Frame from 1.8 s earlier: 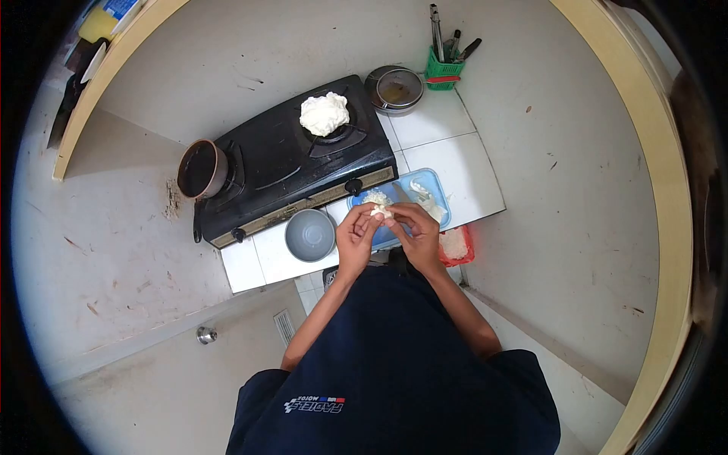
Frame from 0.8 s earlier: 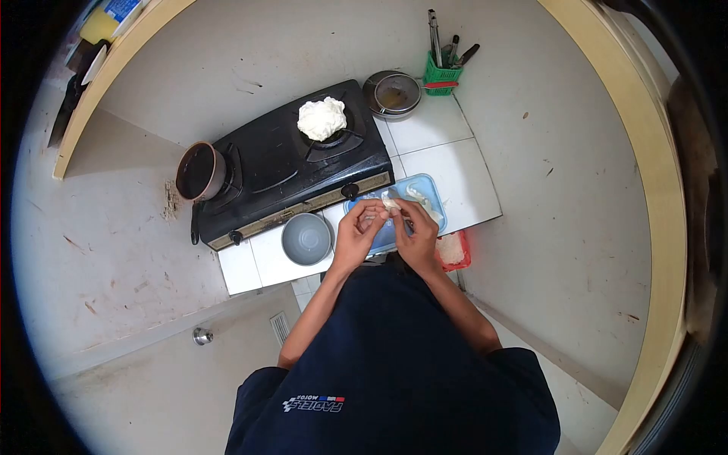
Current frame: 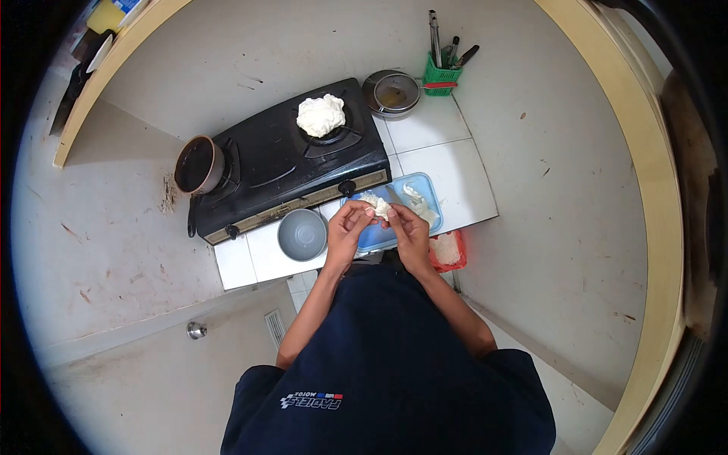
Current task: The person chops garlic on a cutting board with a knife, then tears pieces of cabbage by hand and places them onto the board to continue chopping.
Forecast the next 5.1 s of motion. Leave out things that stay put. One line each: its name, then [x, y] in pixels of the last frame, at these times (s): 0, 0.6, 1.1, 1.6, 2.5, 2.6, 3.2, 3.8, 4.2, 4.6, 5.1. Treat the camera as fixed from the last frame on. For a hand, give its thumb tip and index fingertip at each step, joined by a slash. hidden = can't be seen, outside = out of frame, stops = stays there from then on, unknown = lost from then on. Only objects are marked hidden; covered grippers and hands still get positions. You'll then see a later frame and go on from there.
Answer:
small white cabbage piece: [380, 209] [379, 225] [378, 222] [377, 225] [378, 221] [379, 222] [372, 214] [370, 219] [359, 227] stops
small kitchen knife with red handle: [395, 196] [395, 196] [395, 196] [395, 196] [395, 196] [395, 196] [395, 196] [395, 196] [401, 205] [402, 204] [397, 216]
left hand: [368, 213]/[369, 208] [376, 227]/[383, 216] [382, 228]/[377, 222] [378, 233]/[375, 219] [381, 231]/[379, 220] [382, 231]/[380, 220] [376, 221]/[375, 212] [372, 226]/[371, 215] [363, 229]/[361, 222] stops
right hand: [389, 212]/[383, 207] [387, 225]/[374, 224] [386, 227]/[385, 219] [386, 229]/[384, 222] [390, 226]/[386, 216] [391, 226]/[387, 215] [387, 225]/[382, 216] [392, 215]/[379, 219] [409, 218]/[410, 221] [409, 233]/[414, 219] [406, 241]/[410, 233]

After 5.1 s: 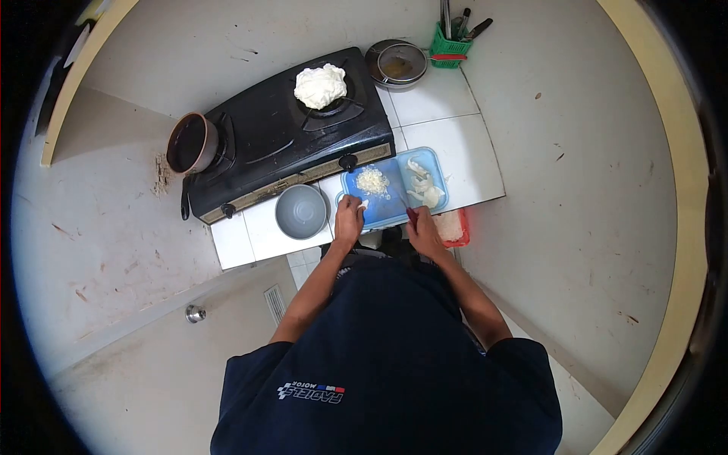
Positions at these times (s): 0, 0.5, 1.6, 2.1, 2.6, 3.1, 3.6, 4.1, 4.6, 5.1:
small kitchen knife with red handle: [404, 199] [383, 213] [381, 213] [383, 212] [380, 212] [375, 210] [379, 214] [381, 212] [374, 209] [378, 216]
right hand: [410, 220]/[415, 211] [393, 229]/[402, 223] [387, 227]/[397, 222] [388, 228]/[398, 223] [385, 227]/[395, 222] [379, 224]/[388, 219] [384, 228]/[392, 224] [385, 228]/[394, 224] [378, 223]/[386, 219] [383, 229]/[391, 223]

